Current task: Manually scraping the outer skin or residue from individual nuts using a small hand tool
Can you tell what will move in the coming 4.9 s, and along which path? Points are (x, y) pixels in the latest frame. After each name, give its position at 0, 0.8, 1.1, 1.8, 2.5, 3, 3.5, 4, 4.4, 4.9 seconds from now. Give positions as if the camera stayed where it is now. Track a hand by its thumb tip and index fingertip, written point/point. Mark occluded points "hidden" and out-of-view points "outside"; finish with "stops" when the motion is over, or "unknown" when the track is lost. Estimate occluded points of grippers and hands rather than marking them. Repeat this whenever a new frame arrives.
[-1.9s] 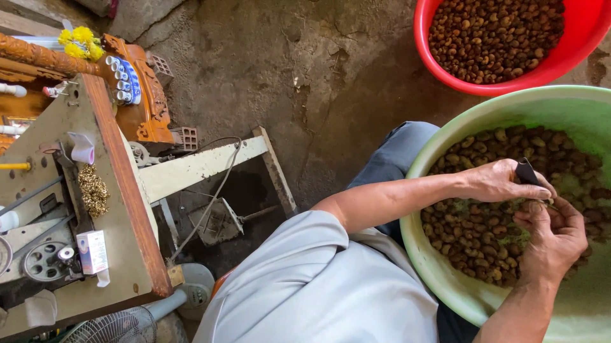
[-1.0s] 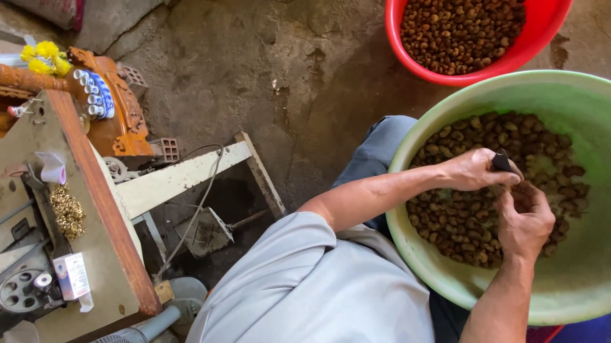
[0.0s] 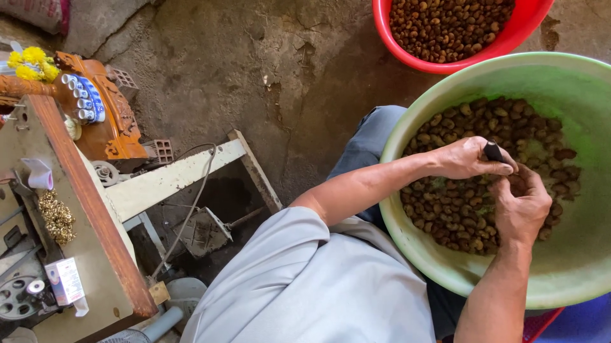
small black-handled knife: (494, 152) (493, 148) (496, 149) (500, 144) (500, 153) (497, 154) (496, 158) (506, 160) (507, 156) (504, 151)
cashew nut: (511, 174) (514, 169) (517, 171) (543, 176) (600, 328) hidden hidden hidden hidden hidden
cashew nut: hidden hidden hidden hidden hidden hidden hidden (507, 173) (518, 168) (523, 165)
left hand: (511, 172)/(517, 172) (518, 167)/(525, 162) (523, 166)/(536, 162) (526, 159)/(535, 157) (522, 165)/(522, 163) (516, 165)/(519, 160) (514, 164)/(515, 161) (530, 175)/(538, 173) (536, 170)/(546, 170) (535, 164)/(545, 164)
right hand: (502, 172)/(509, 164) (509, 173)/(514, 163) (517, 174)/(522, 163) (535, 183)/(544, 172) outside (489, 214)/(480, 203) (459, 186)/(462, 180) (503, 177)/(504, 168) (512, 170)/(521, 159) (523, 172)/(526, 159)

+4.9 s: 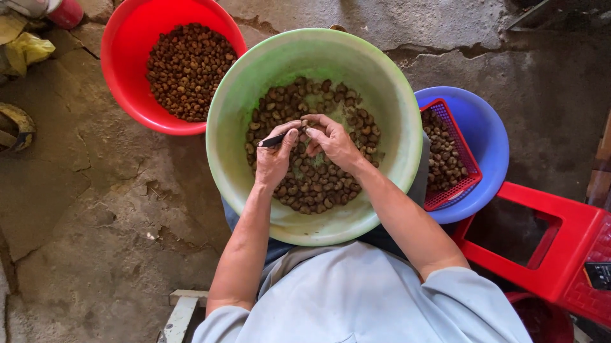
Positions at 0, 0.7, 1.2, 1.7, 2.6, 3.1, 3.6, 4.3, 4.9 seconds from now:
small black-handled knife: (274, 141) (265, 136) (268, 137) (271, 137) (268, 137) (267, 138) (267, 137) (281, 141) (291, 145)
cashew nut: (305, 125) (303, 126) (302, 125) (304, 127) (303, 128) (302, 127) (324, 115) hidden hidden
left hand: (294, 129)/(300, 122) (285, 125)/(292, 118) (289, 126)/(294, 121) (292, 128)/(297, 123) (289, 127)/(294, 121) (290, 127)/(295, 121) (288, 128)/(292, 124) (300, 136)/(303, 130) (305, 139)/(308, 135)
right hand: (308, 130)/(304, 119) (305, 129)/(301, 123) (305, 128)/(302, 125) (305, 132)/(305, 123) (304, 135)/(305, 127) (306, 132)/(305, 128) (328, 123)/(326, 116) (475, 143)/(485, 131) (354, 153)/(353, 156)

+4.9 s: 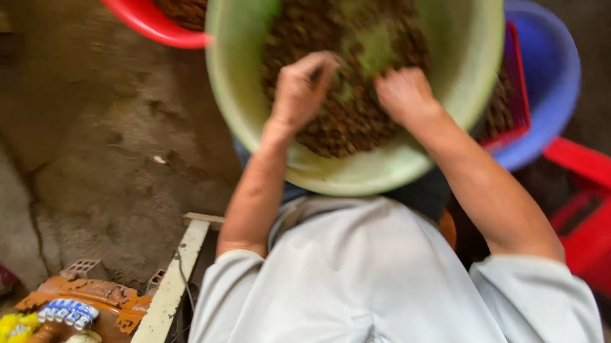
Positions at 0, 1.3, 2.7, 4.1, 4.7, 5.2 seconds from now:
small black-handled knife: (315, 73) (294, 60) (296, 62) (314, 71) (315, 73) (297, 66)
left hand: (333, 67)/(337, 62) (320, 48)/(327, 39) (324, 49)/(332, 40) (328, 70)/(334, 63) (329, 69)/(335, 59) (320, 53)/(328, 44)
right hand: (387, 89)/(386, 93) (341, 49)/(342, 43) (339, 51)/(333, 51) (373, 123)/(370, 101) (361, 106)/(358, 101) (332, 57)/(333, 44)

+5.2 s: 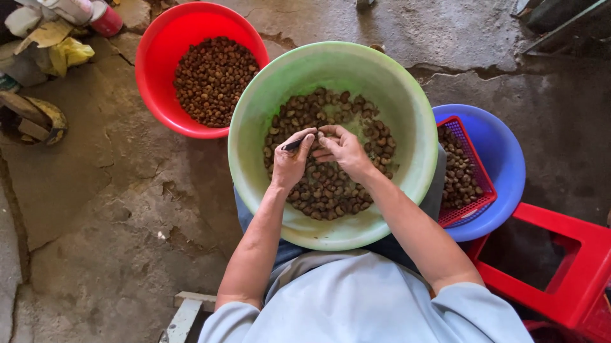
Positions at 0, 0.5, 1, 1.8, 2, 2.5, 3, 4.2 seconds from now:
cashew nut: (320, 135) (321, 135) (322, 134) (322, 138) (322, 139) (323, 135) (357, 120) hidden
right hand: (320, 139)/(321, 131) (321, 140)/(321, 130) (321, 140)/(322, 131) (318, 147)/(320, 129) (319, 147)/(320, 132) (325, 135)/(321, 132) (356, 120)/(364, 112) (324, 212)/(321, 195)

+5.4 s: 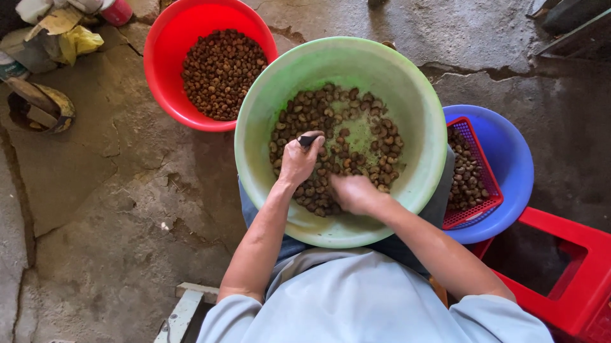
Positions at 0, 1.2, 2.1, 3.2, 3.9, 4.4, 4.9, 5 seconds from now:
small black-handled knife: (306, 140) (292, 136) (299, 138) (294, 140) (298, 143) (308, 142) (301, 140) (300, 140)
cashew nut: hidden (327, 133) (329, 136) (369, 129) hidden hidden hidden hidden
right hand: (338, 203)/(338, 191) (328, 134)/(328, 128) (330, 140)/(331, 133) (378, 130)/(374, 124) (483, 169)/(487, 165) (386, 178)/(387, 170) (351, 155)/(354, 146) (340, 144)/(341, 132)

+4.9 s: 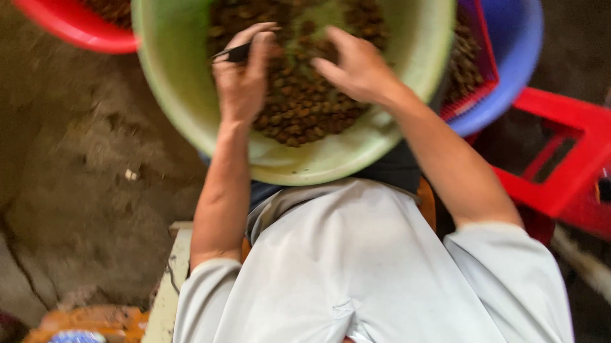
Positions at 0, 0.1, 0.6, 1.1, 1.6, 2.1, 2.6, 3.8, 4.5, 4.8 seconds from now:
small black-handled knife: (236, 53) (233, 54) (254, 52) (254, 52) (256, 50) (256, 50) (255, 51) (255, 49) (260, 47) (261, 47)
cashew nut: hidden (298, 36) (285, 29) (284, 31) (278, 33) (284, 36) (285, 37) (290, 22) hidden hidden
left hand: (265, 35)/(272, 26) (263, 32)/(274, 26) (282, 39)/(283, 29) (280, 40)/(279, 30) (280, 40)/(281, 30) (283, 40)/(282, 30) (284, 41)/(283, 32) (280, 37)/(281, 25) (289, 36)/(286, 26) (289, 41)/(283, 27)
right hand: (315, 62)/(318, 46) (297, 47)/(296, 27) (282, 39)/(281, 30) (280, 41)/(282, 26) (273, 48)/(277, 21) (279, 51)/(289, 33) (282, 47)/(291, 36) (298, 24)/(281, 16) (532, 60)/(512, 80) (519, 95)/(515, 99)

